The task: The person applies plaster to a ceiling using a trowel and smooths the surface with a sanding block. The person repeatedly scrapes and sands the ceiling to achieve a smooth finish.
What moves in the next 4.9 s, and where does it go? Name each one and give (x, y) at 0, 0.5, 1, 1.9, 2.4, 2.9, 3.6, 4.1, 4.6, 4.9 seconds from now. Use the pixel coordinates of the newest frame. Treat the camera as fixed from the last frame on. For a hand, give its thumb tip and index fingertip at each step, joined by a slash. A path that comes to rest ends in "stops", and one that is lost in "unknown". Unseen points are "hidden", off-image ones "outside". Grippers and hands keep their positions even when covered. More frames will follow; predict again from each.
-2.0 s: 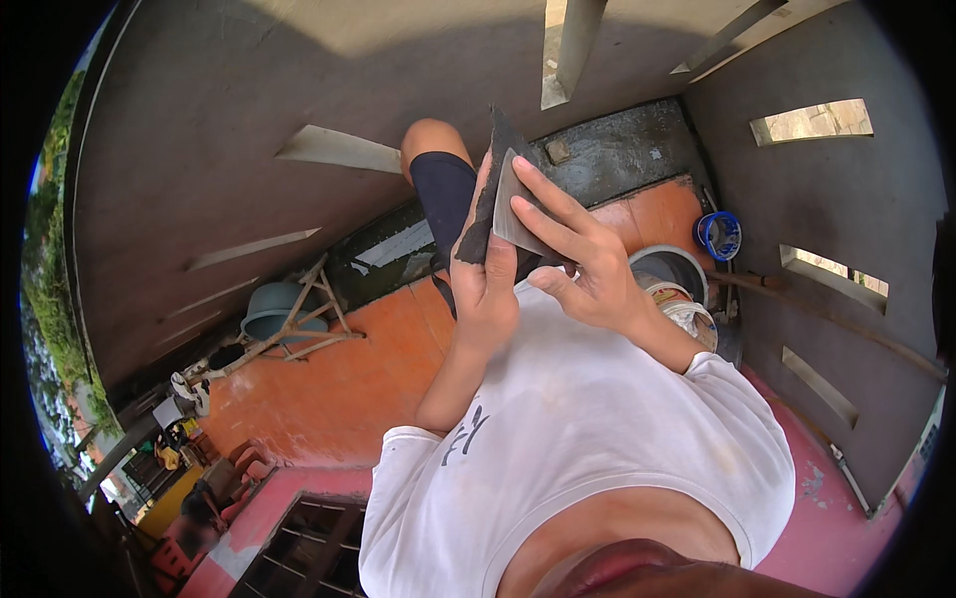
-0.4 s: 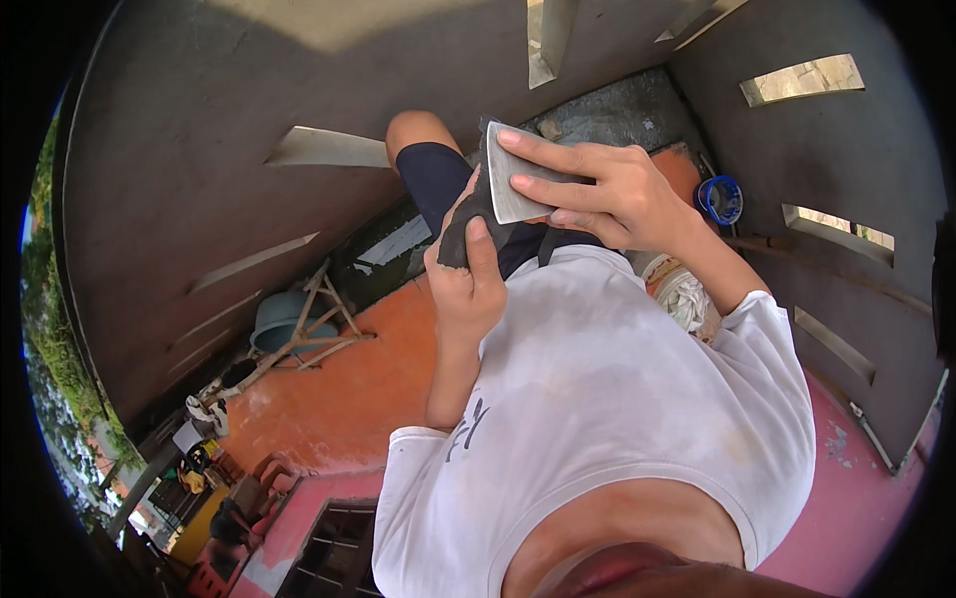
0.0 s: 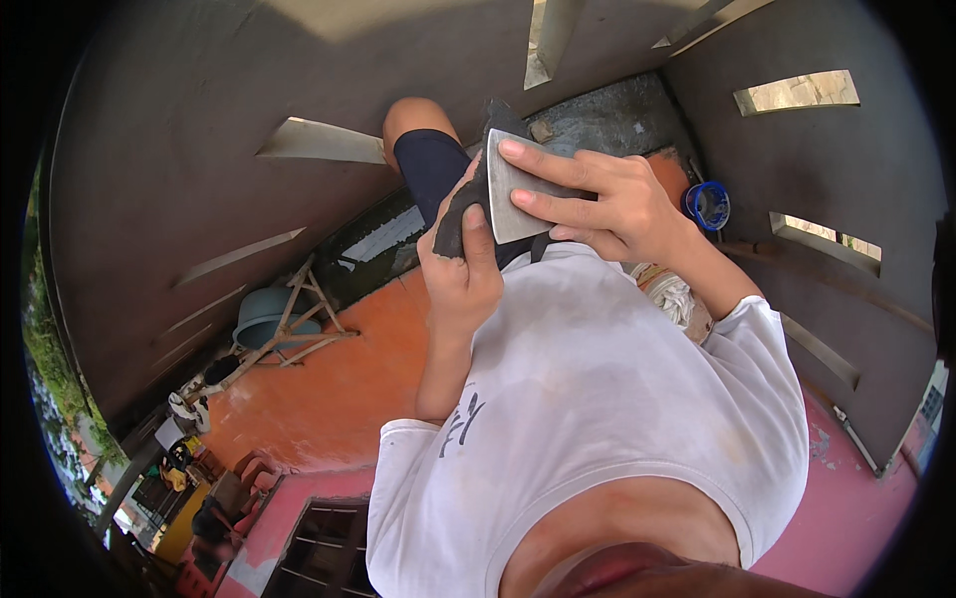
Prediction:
metal putty knife with cream handle: (550, 194) (539, 207) (548, 211) (554, 171) (544, 168) (628, 72) (812, 71) hidden outside hidden
dark gray sandpaper sheet: (474, 194) (471, 171) (478, 170) (482, 173) (479, 189) (532, 127) outside hidden hidden hidden
left hand: (472, 211)/(479, 164) (472, 204)/(483, 162) (478, 196)/(489, 164) (489, 189)/(490, 155) (495, 190)/(491, 150) (505, 168)/(509, 134) outside (468, 99)/(483, 98) (468, 145)/(481, 142) (486, 145)/(499, 143)
right hand: (547, 256)/(510, 213) (544, 245)/(502, 205) (552, 248)/(510, 211) (558, 229)/(516, 190) (552, 202)/(508, 170) (624, 99)/(619, 57) (796, 27)/(782, 3) unknown

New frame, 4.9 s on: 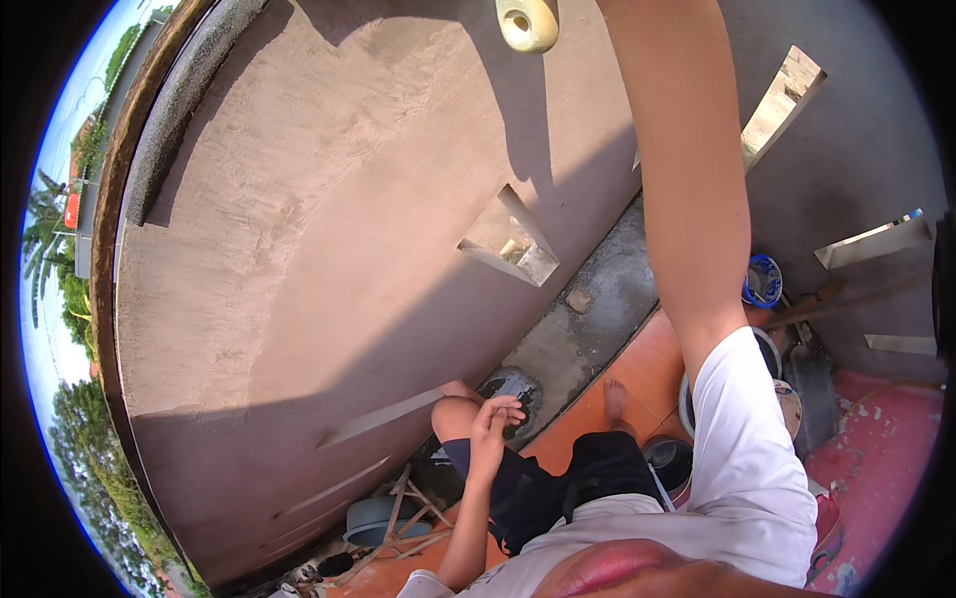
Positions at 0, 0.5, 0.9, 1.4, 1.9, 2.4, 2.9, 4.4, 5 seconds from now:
metal putty knife with cream handle: (526, 15) (597, 338) (487, 385) (336, 413) (338, 405) (336, 399) (327, 405) (320, 421) (339, 398)
left hand: (503, 407)/(515, 398) (577, 401)/(576, 374) (518, 431)/(520, 404) (371, 457)/(377, 432) (374, 446)/(388, 422) (383, 443)/(400, 417) (375, 444)/(396, 415) (358, 458)/(346, 411) (384, 435)/(387, 395)

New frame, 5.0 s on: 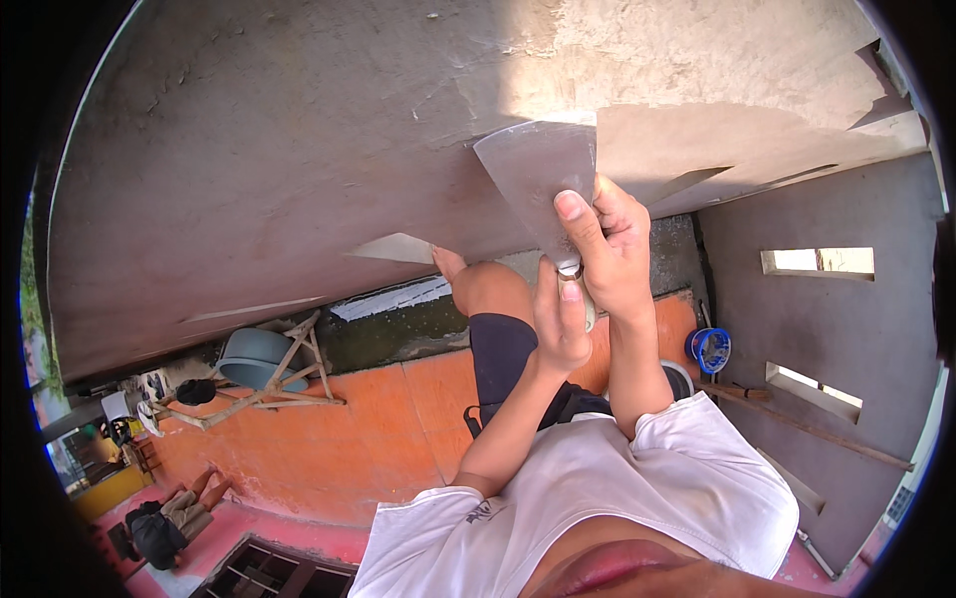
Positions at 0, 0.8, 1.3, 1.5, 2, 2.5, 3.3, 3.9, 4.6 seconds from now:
metal putty knife with cream handle: (556, 212) (542, 200) (550, 211) (545, 211) (539, 193) (543, 209) (538, 210) (538, 184) (536, 208)
left hand: (567, 285)/(570, 242) (552, 273)/(556, 227) (550, 282)/(563, 243) (539, 283)/(557, 252) (530, 281)/(543, 263) (536, 287)/(552, 280) (536, 291)/(545, 293) (527, 276)/(536, 279) (530, 288)/(537, 288)
right hand: (556, 191)/(538, 197) (545, 178)/(526, 185) (554, 190)/(536, 197) (549, 191)/(534, 196) (549, 185)/(530, 176) (549, 192)/(535, 178) (551, 194)/(534, 179) (546, 184)/(524, 162) (546, 183)/(534, 180)

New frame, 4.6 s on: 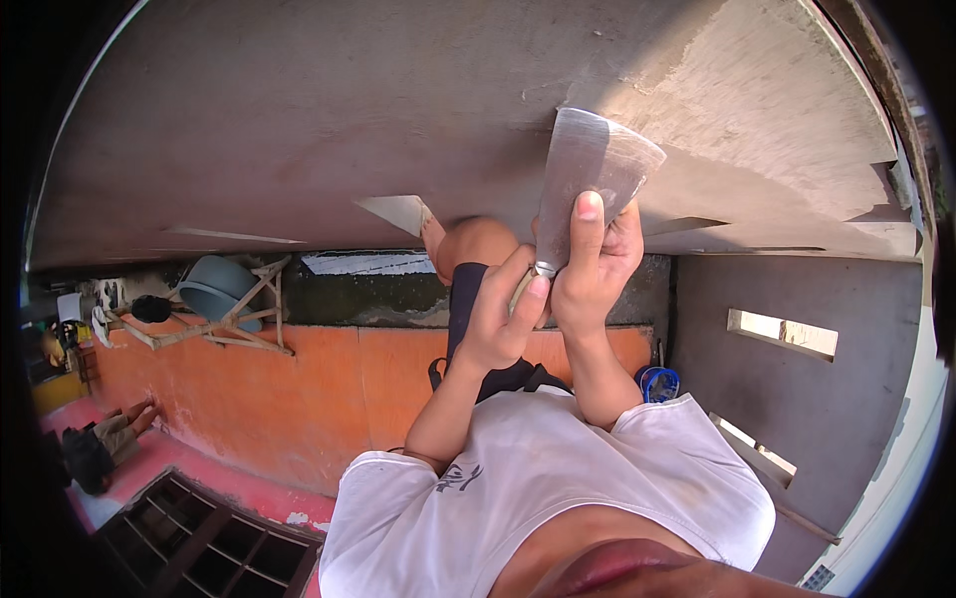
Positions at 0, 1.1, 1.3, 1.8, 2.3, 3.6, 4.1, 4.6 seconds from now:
metal putty knife with cream handle: (572, 209) (573, 204) (545, 207) (527, 159) (599, 324) (575, 345) (572, 351) (564, 384)
left hand: (546, 277)/(547, 280) (542, 271)/(554, 274) (535, 272)/(545, 277) (484, 278)/(494, 241) (445, 384)/(442, 377) (509, 427)/(511, 422) (489, 433)/(500, 412) (525, 439)/(538, 425)
right hand: (594, 191)/(578, 185) (585, 193)/(573, 166) (560, 185)/(543, 173) (534, 116)/(513, 128) (596, 310)/(592, 311) (582, 339)/(575, 336) (577, 337)/(566, 333) (554, 359)/(554, 343)

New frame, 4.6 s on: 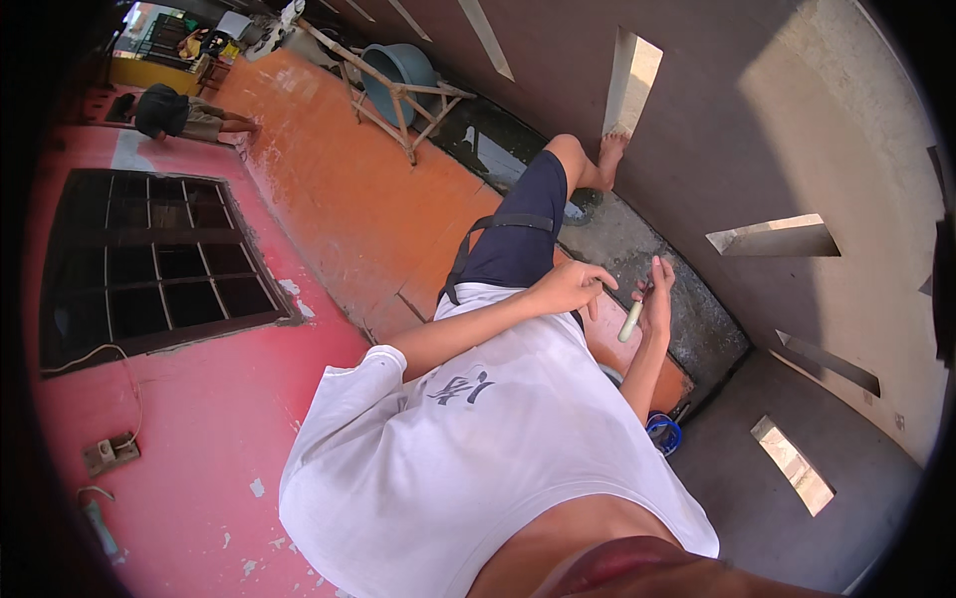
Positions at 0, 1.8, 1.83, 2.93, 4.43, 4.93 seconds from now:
metal putty knife with cream handle: (644, 296) (812, 114) (812, 114) (812, 114) (815, 92) (812, 104)
left hand: (595, 288)/(612, 290) (778, 146)/(790, 138) (778, 148)/(791, 139) (774, 149)/(788, 146) (773, 116)/(790, 112) (771, 134)/(787, 127)
right hand: (658, 260)/(660, 260) (795, 74)/(796, 101) (795, 76)/(796, 102) (791, 76)/(793, 95) (797, 54)/(796, 72) (797, 64)/(797, 84)

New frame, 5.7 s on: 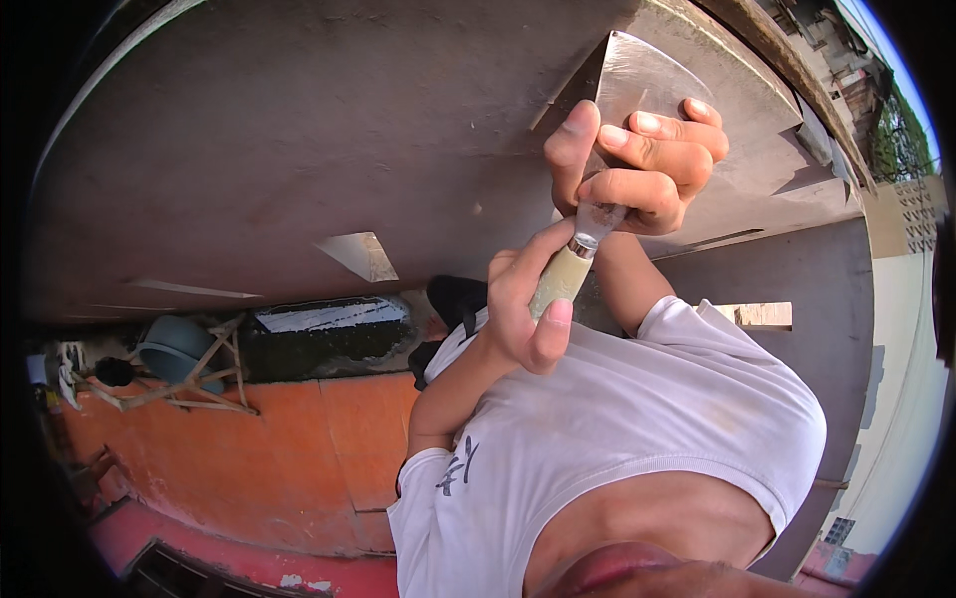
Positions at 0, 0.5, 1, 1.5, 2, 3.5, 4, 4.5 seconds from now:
metal putty knife with cream handle: (614, 176) (610, 190) (619, 172) (636, 159) (594, 176) (508, 219) (506, 227) (515, 239)
left hand: (572, 307)/(571, 215) (573, 317)/(571, 225) (577, 310)/(570, 211) (587, 308)/(582, 202) (562, 304)/(557, 214) (498, 295)/(503, 256) (504, 301)/(506, 259) (511, 310)/(514, 267)
right hand: (556, 112)/(583, 186) (563, 128)/(585, 198) (563, 107)/(591, 186) (572, 84)/(608, 165) (534, 120)/(565, 193) (462, 205)/(486, 242) (461, 210)/(485, 243) (472, 221)/(499, 255)

